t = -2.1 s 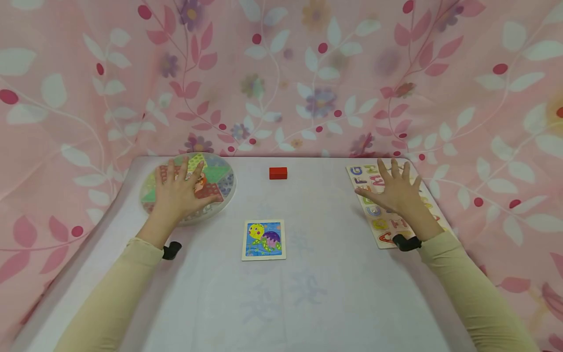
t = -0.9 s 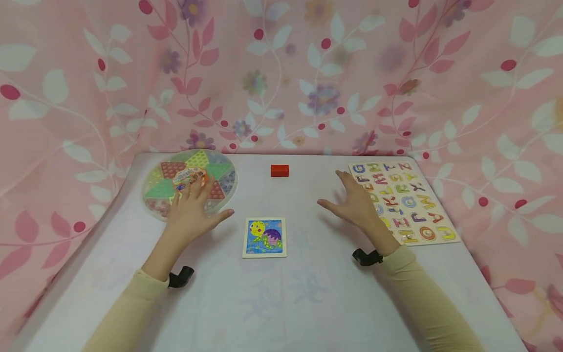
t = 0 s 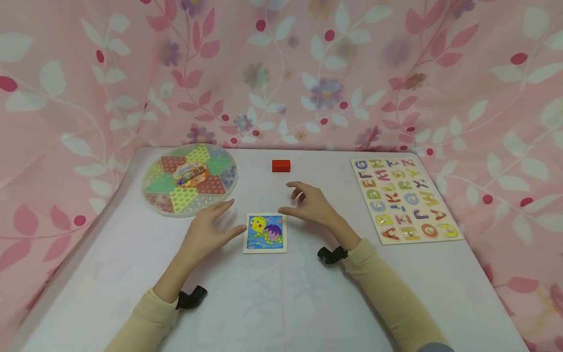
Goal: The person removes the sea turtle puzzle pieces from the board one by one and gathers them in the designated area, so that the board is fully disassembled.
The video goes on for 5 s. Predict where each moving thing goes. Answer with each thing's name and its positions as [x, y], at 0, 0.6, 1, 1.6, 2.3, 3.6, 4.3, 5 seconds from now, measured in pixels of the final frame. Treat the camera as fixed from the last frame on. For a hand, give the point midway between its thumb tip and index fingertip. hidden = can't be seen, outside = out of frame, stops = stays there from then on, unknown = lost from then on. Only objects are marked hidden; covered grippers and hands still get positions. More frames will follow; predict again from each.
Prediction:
left hand: [238, 214] [251, 245] stops
right hand: [281, 199] [256, 219] [253, 220] stops

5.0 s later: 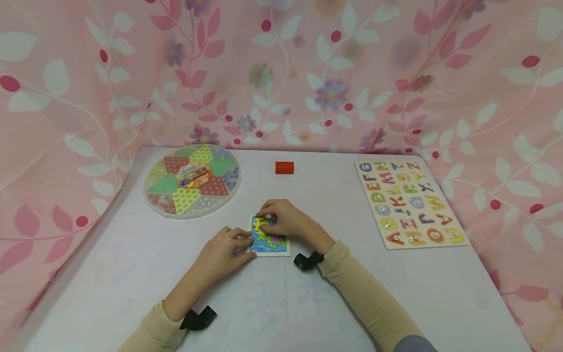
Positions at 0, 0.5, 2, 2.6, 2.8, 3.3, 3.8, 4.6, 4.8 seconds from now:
blue and yellow corner puzzle piece: [259, 222] [286, 215] [295, 217] hidden hidden hidden hidden hidden hidden
right hand: [255, 224] [285, 217] [296, 220] [270, 217] [263, 224] [260, 229] stops

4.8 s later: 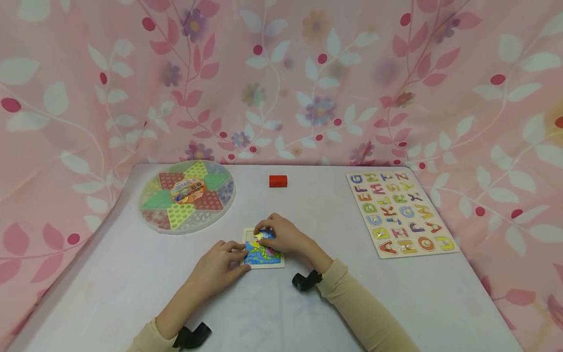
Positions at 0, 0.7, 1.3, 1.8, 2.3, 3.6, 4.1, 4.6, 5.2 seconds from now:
yellow and blue edge puzzle piece: [263, 236] [263, 234] [264, 235] [262, 235] [268, 227] [308, 228] stops
right hand: [254, 241] [257, 236] [259, 237] [258, 237] [266, 229] [306, 230] [307, 230] [306, 230] [294, 225]

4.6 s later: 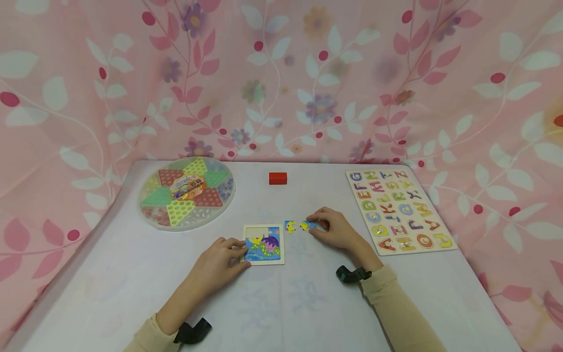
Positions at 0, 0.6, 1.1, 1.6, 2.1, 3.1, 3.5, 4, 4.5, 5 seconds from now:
blue and purple corner puzzle piece: [274, 234] [274, 234] [274, 234] [274, 235] [274, 234] [273, 232] [273, 232] [274, 231] [313, 216] [327, 225]
left hand: [246, 258] [247, 259] [248, 245] stops
right hand: [306, 227] [294, 222] [268, 241] [267, 242] [268, 242] [269, 235] [269, 234] [272, 233] [311, 217] [328, 226]

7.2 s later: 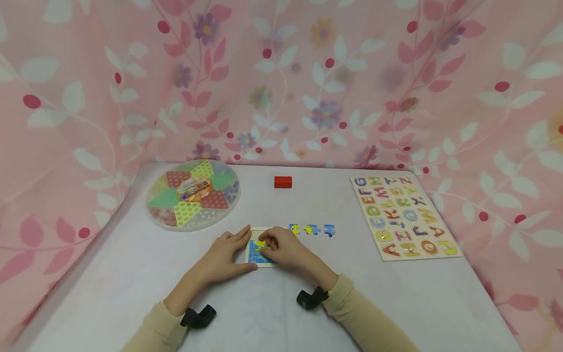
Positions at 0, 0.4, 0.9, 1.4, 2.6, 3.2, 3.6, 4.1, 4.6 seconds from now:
blue puzzle piece with yellow flipper: [256, 246] [256, 245] [257, 246] [257, 246] [256, 245] [256, 243] [274, 230] [297, 239] [296, 243]
right hand: [257, 249] [254, 249] [254, 249] [254, 249] [257, 246] [257, 243] [275, 231] [299, 240] [298, 245]

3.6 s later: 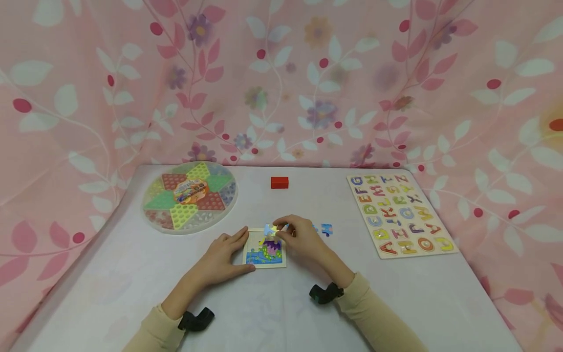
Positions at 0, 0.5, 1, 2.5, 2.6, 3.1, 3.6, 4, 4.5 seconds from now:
blue puzzle piece with yellow flipper: [271, 231] [294, 239] [294, 243] [292, 245] [292, 245] hidden hidden hidden hidden
right hand: [273, 231] [296, 240] [295, 245] [293, 240] [286, 240] [259, 250] stops

